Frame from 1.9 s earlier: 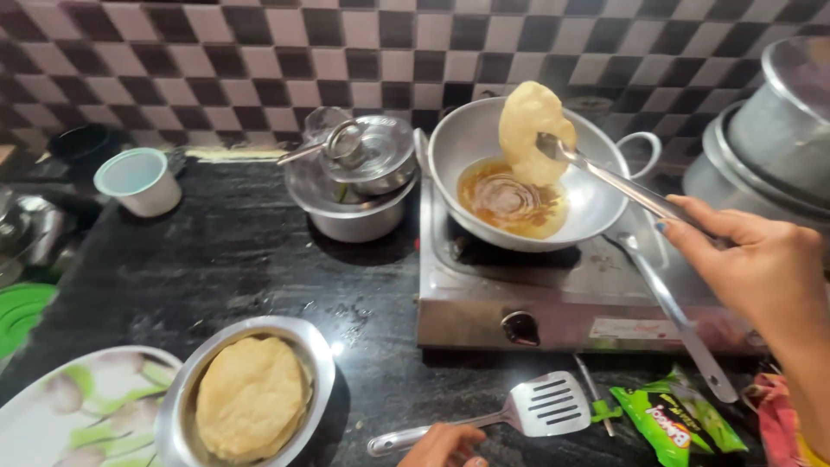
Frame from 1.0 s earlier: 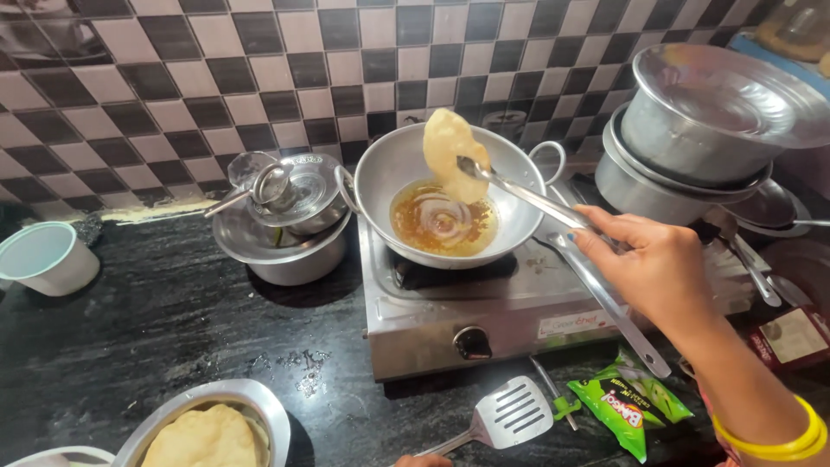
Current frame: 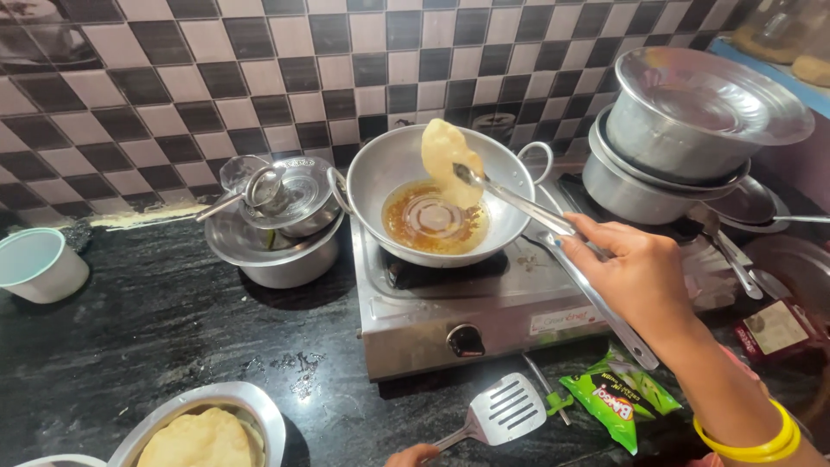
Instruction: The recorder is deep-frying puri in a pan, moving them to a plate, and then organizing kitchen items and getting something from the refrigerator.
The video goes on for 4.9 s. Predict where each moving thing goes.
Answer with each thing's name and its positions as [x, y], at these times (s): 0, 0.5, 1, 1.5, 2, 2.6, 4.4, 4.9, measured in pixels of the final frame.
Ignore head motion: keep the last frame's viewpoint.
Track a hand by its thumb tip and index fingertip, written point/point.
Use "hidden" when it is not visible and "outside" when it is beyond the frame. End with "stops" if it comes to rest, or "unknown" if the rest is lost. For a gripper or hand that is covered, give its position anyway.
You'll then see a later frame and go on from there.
fried puri: [450, 162] [456, 169] [385, 168] outside outside stops
steel serving tongs: [524, 208] [531, 212] [473, 217] outside outside [194, 460] outside [198, 407]
white plate with tulip print: [62, 462] [62, 462] [62, 462] [62, 462] [62, 462] outside outside outside
left hand: [428, 460]/[430, 450] [422, 466]/[426, 450] outside/[369, 439] outside outside outside outside outside
right hand: [565, 241]/[572, 212] [576, 250]/[581, 219] [541, 248]/[542, 216] [325, 403]/[295, 382] [350, 418]/[303, 373] [320, 439]/[312, 401] [285, 423]/[265, 377] [313, 377]/[302, 339]

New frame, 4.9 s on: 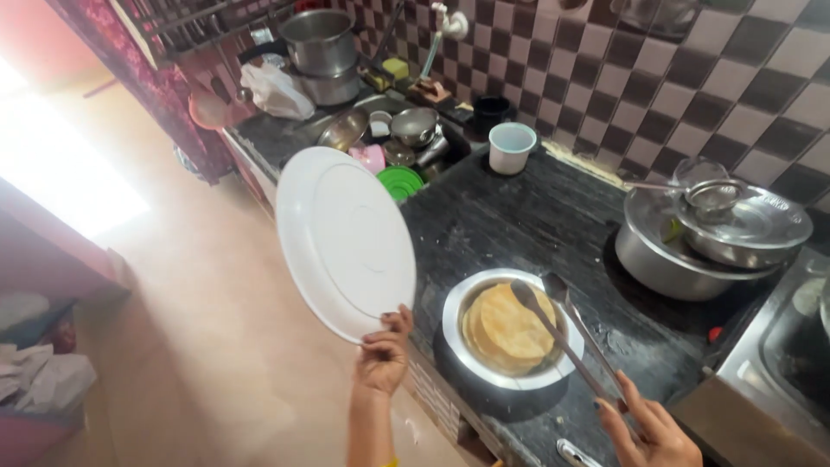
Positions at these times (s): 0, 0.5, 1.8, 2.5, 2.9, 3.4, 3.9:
steel serving tongs: [577, 348] [585, 366] [635, 358] [655, 369] [522, 320] [508, 323] [508, 323]
white plate with tulip print: [346, 244] [360, 267] [497, 313] [497, 313] [497, 313] [472, 342] [469, 315]
left hand: [381, 324]/[396, 310] [418, 348]/[435, 335] [428, 343]/[388, 318] [454, 322]/[438, 288] [392, 363]/[373, 351] [392, 352]/[396, 345] [396, 346]/[400, 331]
right hand: [600, 407]/[620, 376] [599, 425]/[629, 396] [635, 430]/[657, 408] [638, 449]/[664, 421] [518, 369]/[551, 340] [545, 422]/[544, 415] [526, 388]/[513, 379]

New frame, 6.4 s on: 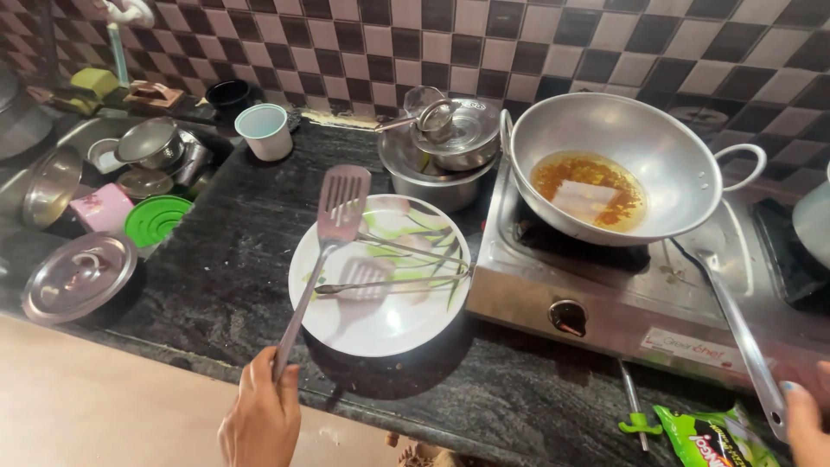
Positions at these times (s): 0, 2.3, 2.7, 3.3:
slotted steel spatula: [324, 253] [375, 237] stops
right hand: [769, 391]/[799, 375] outside outside outside

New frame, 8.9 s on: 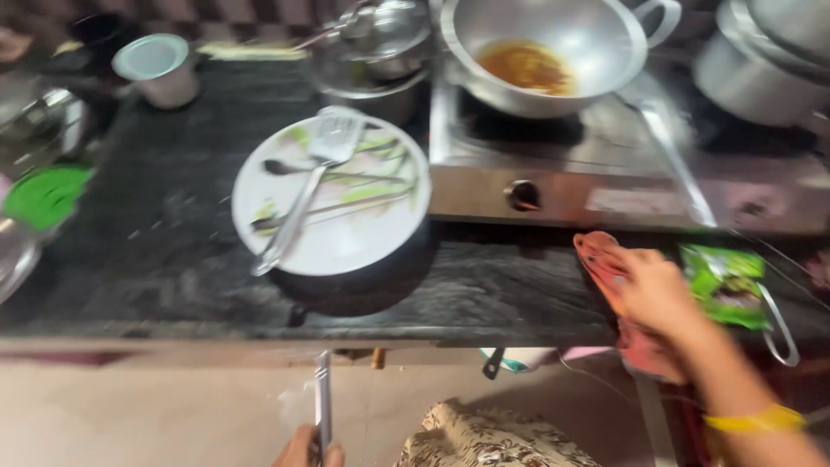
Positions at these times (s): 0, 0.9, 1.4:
gas lighter with green grip: hidden [558, 269] [535, 253]
red cloth: [622, 298] [802, 378] outside
right hand: [620, 291]/[606, 260] outside/[826, 380] outside

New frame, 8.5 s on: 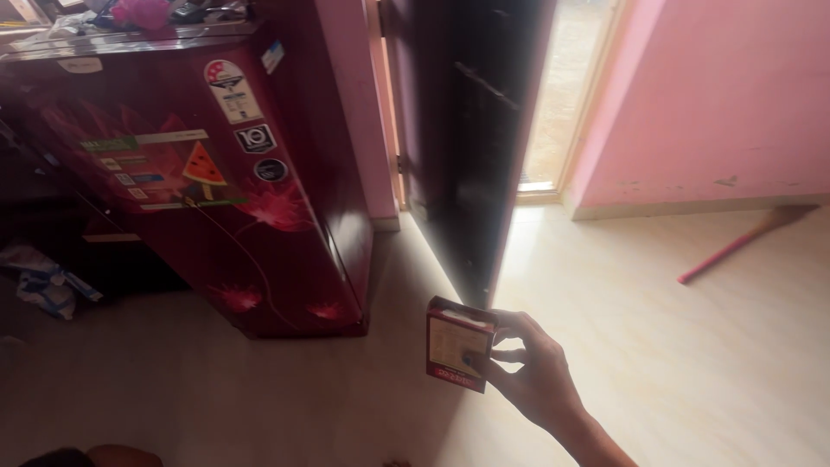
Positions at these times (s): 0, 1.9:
small maroon carton: [459, 344] [73, 286]
maroon refrigerator door: [207, 195] [123, 172]
left hand: [345, 450]/[332, 426] [45, 335]/[52, 306]
right hand: [472, 355]/[478, 313] [67, 246]/[84, 223]

